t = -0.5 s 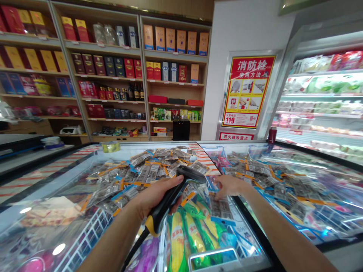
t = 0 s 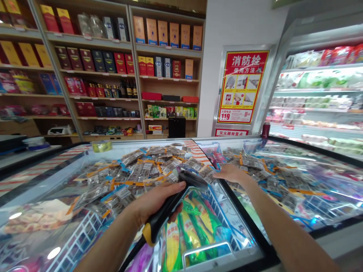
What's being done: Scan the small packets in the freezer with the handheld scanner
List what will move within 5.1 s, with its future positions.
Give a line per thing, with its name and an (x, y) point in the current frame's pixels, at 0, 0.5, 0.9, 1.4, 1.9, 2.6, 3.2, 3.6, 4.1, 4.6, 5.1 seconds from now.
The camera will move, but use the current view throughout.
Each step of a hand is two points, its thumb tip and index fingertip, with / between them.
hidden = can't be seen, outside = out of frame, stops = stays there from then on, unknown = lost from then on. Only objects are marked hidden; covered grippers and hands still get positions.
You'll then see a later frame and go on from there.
black and yellow handheld barcode scanner: (172, 201) (175, 201) (180, 202) (180, 204) (180, 204) (189, 184) (189, 184) (182, 189) (167, 184) (162, 184) (158, 185)
small clear packet with blue edges: (214, 183) (214, 168) (218, 164) (220, 163) (220, 162) (224, 158) (225, 158) (224, 158) (252, 160) hidden hidden
left hand: (187, 183)/(184, 201) (187, 181)/(185, 200) (193, 181)/(191, 201) (192, 181)/(195, 199) (190, 179)/(195, 198) (203, 167)/(201, 183) (200, 167)/(201, 183) (195, 171)/(195, 188) (178, 167)/(179, 183) (175, 168)/(175, 182) (173, 166)/(173, 182)

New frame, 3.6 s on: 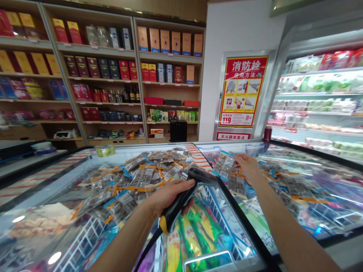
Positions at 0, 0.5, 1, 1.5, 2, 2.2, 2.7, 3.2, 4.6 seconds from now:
black and yellow handheld barcode scanner: (183, 196) (168, 191) (164, 191) (160, 192) (174, 200) (177, 203) (179, 202) (184, 204) (154, 192)
small clear packet with blue edges: (225, 165) (253, 166) hidden hidden hidden hidden hidden hidden hidden
small clear packet with pale edges: hidden hidden hidden (204, 166) (221, 172) (221, 172) (222, 173) (220, 174) (257, 163)
left hand: (196, 179)/(195, 196) (179, 174)/(180, 190) (176, 175)/(176, 188) (174, 173)/(174, 188) (188, 183)/(186, 201) (190, 185)/(190, 202) (192, 184)/(193, 201) (195, 185)/(196, 202) (165, 175)/(165, 191)
right hand: (234, 157)/(234, 159) (262, 159)/(265, 159) (223, 159)/(222, 162) (208, 170)/(209, 167) (224, 160)/(221, 162) (223, 160)/(221, 162) (223, 160)/(220, 161) (221, 161)/(219, 161) (260, 160)/(265, 160)

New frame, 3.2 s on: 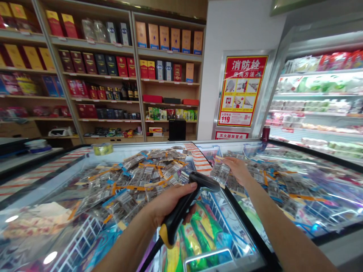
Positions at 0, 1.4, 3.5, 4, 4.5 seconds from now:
black and yellow handheld barcode scanner: (185, 202) (155, 191) (131, 180) (118, 180) (142, 184)
small clear packet with pale edges: (220, 172) (257, 162) hidden hidden hidden
heap of small snack packets: (138, 178) hidden (155, 178) (159, 177) (164, 175)
left hand: (197, 184)/(197, 200) (166, 173)/(166, 190) (136, 160)/(143, 172) (119, 156)/(131, 169) (148, 166)/(154, 180)
right hand: (221, 160)/(219, 160) (259, 159)/(264, 159) (134, 198)/(138, 193) unknown

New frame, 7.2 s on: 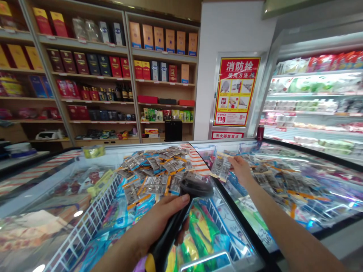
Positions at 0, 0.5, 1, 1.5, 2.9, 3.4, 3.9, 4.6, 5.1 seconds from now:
black and yellow handheld barcode scanner: (176, 219) (188, 208) (187, 217) (186, 215) (187, 213) (193, 217) (189, 215) stops
left hand: (190, 194)/(189, 215) (201, 183)/(201, 202) (200, 191)/(202, 211) (192, 185)/(203, 203) (202, 191)/(200, 207) (206, 190)/(208, 209) (204, 190)/(200, 209) (204, 189)/(205, 208) (202, 189)/(203, 210)

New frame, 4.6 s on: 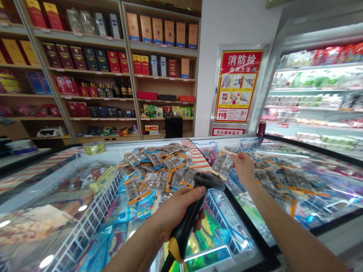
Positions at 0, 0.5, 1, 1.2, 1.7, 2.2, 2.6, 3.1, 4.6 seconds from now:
black and yellow handheld barcode scanner: (192, 212) (190, 211) (186, 212) (184, 211) (184, 210) (188, 212) (185, 209) (163, 190) (180, 205)
small clear packet with pale orange edges: (223, 164) (224, 163) (224, 164) (224, 164) hidden hidden hidden (255, 160) hidden
small clear packet with bright orange edges: hidden hidden hidden hidden hidden hidden hidden (176, 203) (223, 161)
left hand: (205, 185)/(206, 204) (203, 186)/(204, 205) (202, 190)/(196, 206) (201, 190)/(196, 205) (199, 187)/(196, 202) (203, 189)/(199, 207) (198, 186)/(196, 204) (174, 170)/(174, 187) (192, 184)/(194, 202)

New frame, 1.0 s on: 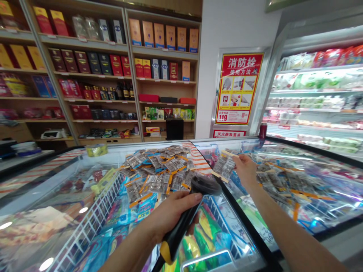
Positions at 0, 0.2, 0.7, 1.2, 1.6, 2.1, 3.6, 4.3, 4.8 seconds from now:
black and yellow handheld barcode scanner: (186, 215) (184, 214) (184, 212) (188, 215) (185, 211) (164, 192) (181, 208) (181, 209) (186, 214)
small clear packet with pale orange edges: (225, 166) (224, 166) hidden hidden hidden (257, 163) hidden hidden hidden
small clear packet with bright orange edges: hidden hidden hidden hidden hidden (176, 206) (223, 164) stops
left hand: (202, 193)/(196, 209) (201, 193)/(196, 208) (199, 190)/(196, 205) (203, 191)/(199, 210) (198, 189)/(196, 207) (174, 172)/(175, 189) (192, 186)/(194, 205) (194, 188)/(195, 204) (199, 190)/(200, 207)

